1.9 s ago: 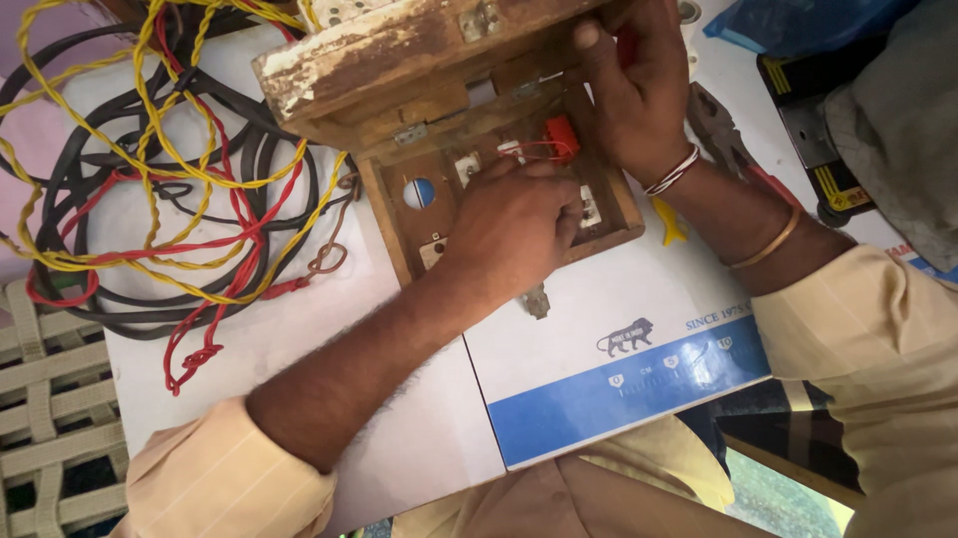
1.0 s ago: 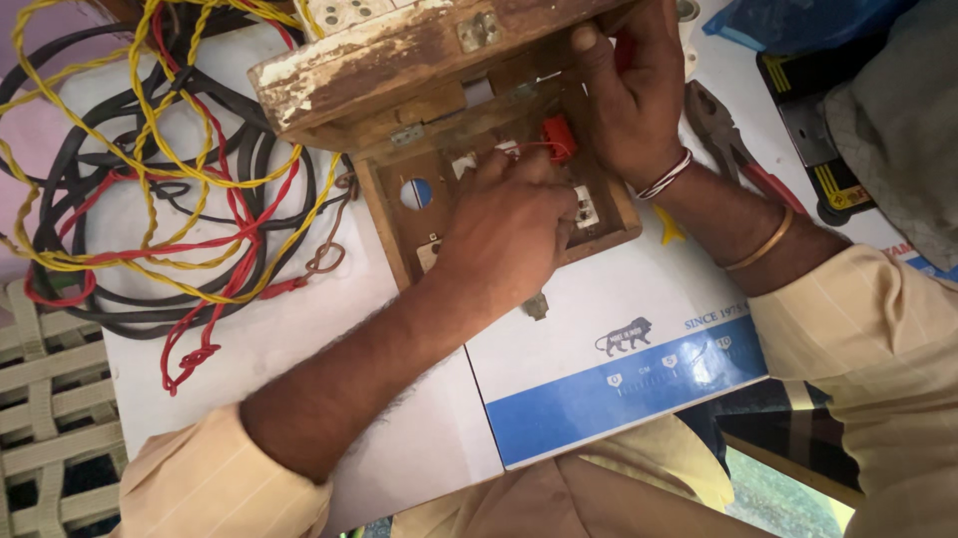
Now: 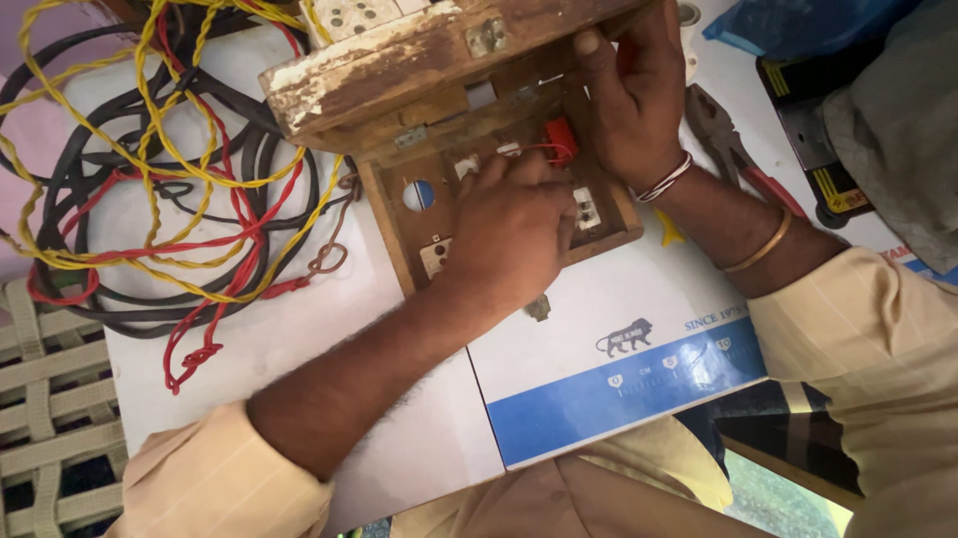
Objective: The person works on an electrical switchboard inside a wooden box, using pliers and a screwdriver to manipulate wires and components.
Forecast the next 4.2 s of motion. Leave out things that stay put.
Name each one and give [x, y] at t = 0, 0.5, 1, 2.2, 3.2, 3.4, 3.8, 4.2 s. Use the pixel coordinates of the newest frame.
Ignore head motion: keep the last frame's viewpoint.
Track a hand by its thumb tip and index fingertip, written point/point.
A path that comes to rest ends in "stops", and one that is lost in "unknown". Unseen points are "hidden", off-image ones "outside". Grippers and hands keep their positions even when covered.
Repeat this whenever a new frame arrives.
red-handled screwdriver: [627, 57] [622, 60] hidden [714, 93] [683, 124] [680, 127] [678, 135] [667, 142]
left hand: [560, 224]/[563, 224] [581, 227]/[587, 211] [604, 226]/[603, 218] [407, 98]/[342, 7] [415, 82]/[339, 44] [415, 85]/[314, 93] [415, 78]/[337, 55] [404, 83]/[306, 102]
right hand: [586, 36]/[589, 28] [582, 37]/[590, 34] [584, 38]/[592, 32] [739, 94]/outside [713, 131]/outside [712, 136]/outside [709, 147]/[746, 7] [681, 169]/[730, 40]

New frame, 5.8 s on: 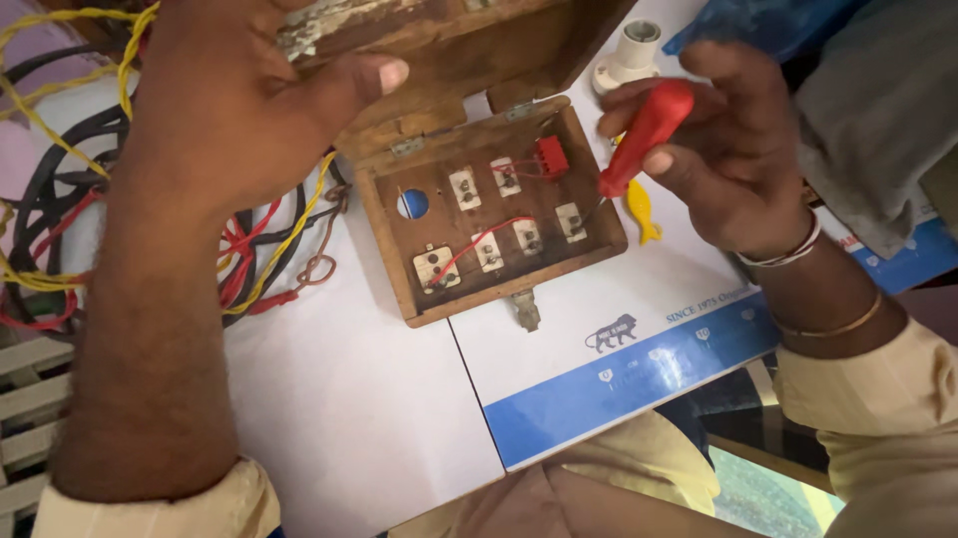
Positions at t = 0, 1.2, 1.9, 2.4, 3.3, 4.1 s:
red-handled screwdriver: [633, 152] [611, 58] [606, 58] [606, 63] stops
left hand: [373, 80]/[353, 2] [429, 80]/outside [581, 247]/[588, 235] [575, 241]/[579, 230] [550, 235]/[557, 228] [563, 237]/[562, 235]
right hand: [650, 164]/[677, 79] [573, 60]/[577, 41] [567, 61]/[581, 56] [565, 65]/[573, 49] stops

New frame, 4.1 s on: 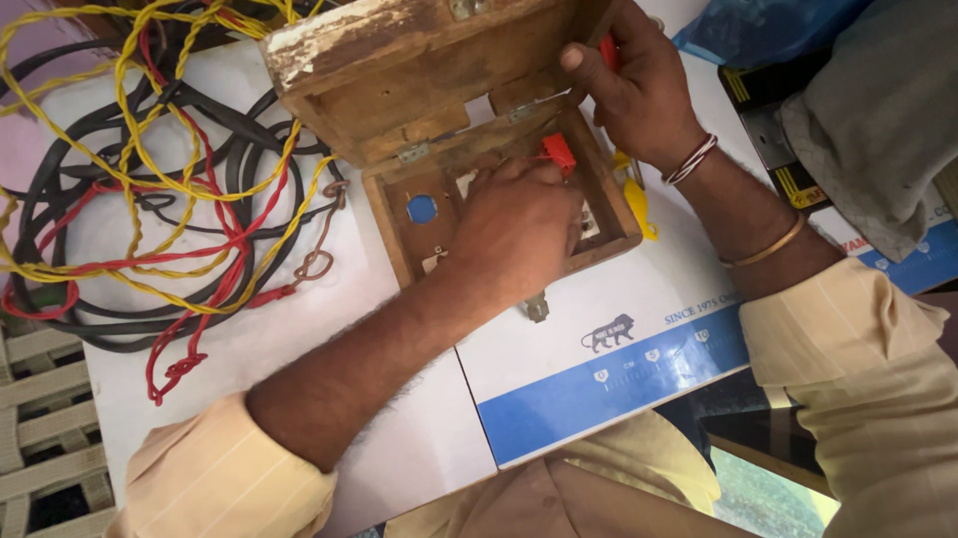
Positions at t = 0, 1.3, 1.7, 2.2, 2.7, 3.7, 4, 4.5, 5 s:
left hand: [565, 231]/[564, 228] [564, 238]/[569, 235] [554, 257]/[562, 250] [544, 265]/[571, 250] [501, 230]/[529, 207] [459, 282]/[465, 273] [464, 278]/[470, 270] [464, 282]/[462, 285] [476, 268]/[468, 275]

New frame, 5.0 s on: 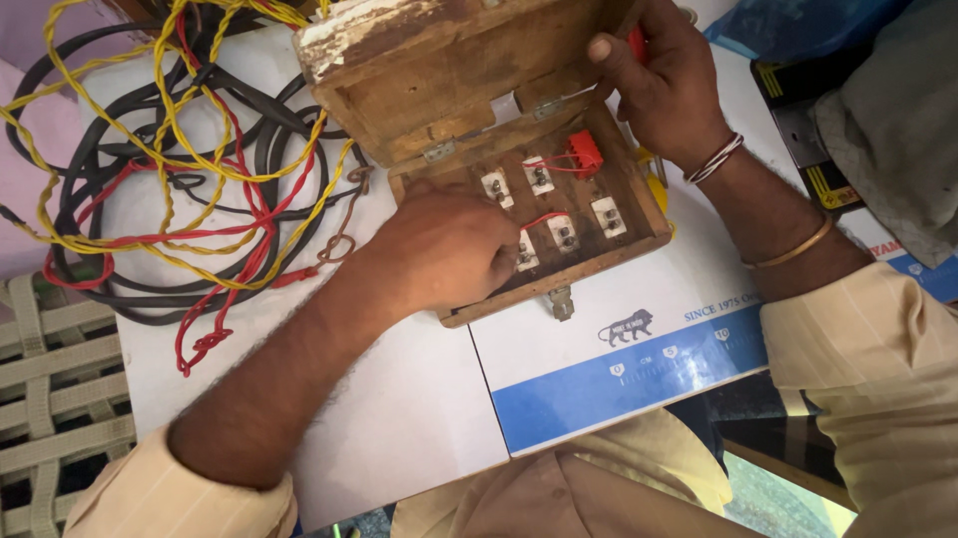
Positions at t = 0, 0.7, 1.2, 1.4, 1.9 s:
left hand: [499, 260]/[490, 266] [515, 238]/[520, 235] [613, 227]/[624, 227] [623, 231]/[634, 226] [628, 241]/[646, 230]

